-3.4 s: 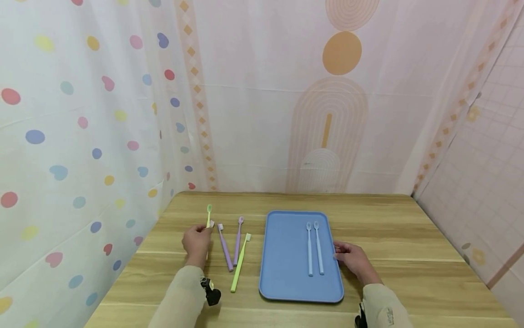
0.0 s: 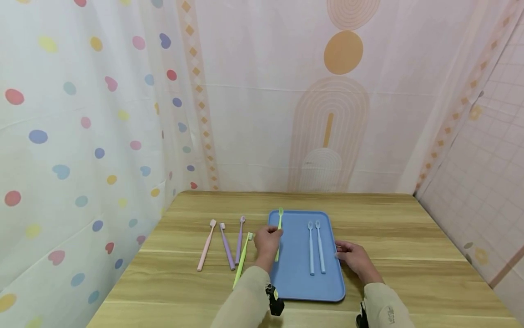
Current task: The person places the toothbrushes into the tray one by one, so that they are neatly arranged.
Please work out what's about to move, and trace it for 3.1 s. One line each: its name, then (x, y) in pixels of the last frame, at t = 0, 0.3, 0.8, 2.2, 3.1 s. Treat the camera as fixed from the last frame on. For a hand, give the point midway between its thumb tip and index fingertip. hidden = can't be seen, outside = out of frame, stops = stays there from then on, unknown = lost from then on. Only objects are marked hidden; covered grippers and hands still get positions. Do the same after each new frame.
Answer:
green toothbrush: (278, 235) (284, 238) (293, 242) (303, 248) (303, 249)
left hand: (269, 228) (274, 232) (282, 236) (291, 244) (284, 231)

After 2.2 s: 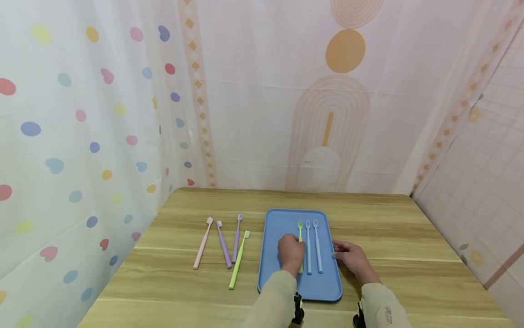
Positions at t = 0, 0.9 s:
left hand: (289, 243) (282, 230)

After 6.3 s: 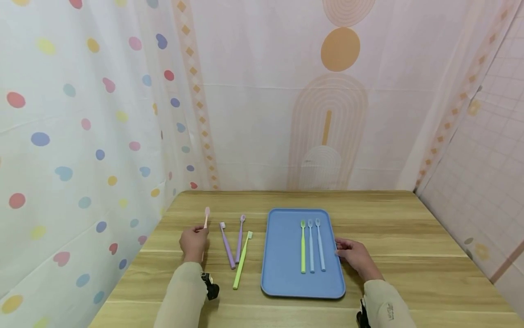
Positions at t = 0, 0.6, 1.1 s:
pink toothbrush: (204, 233) (217, 225) (232, 218)
left hand: (195, 228) (208, 219) (223, 213)

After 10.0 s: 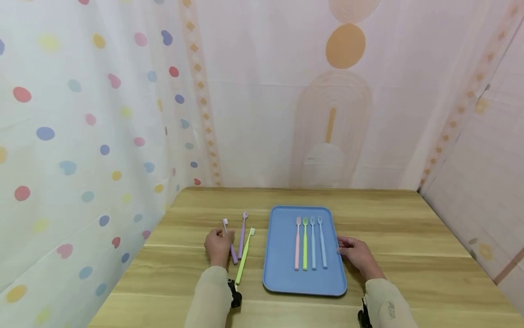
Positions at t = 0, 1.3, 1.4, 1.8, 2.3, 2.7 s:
purple toothbrush: (230, 241) (227, 242) (226, 241) (225, 239) (229, 227) (234, 220)
left hand: (216, 230) (215, 234) (215, 234) (214, 231) (217, 218) (224, 212)

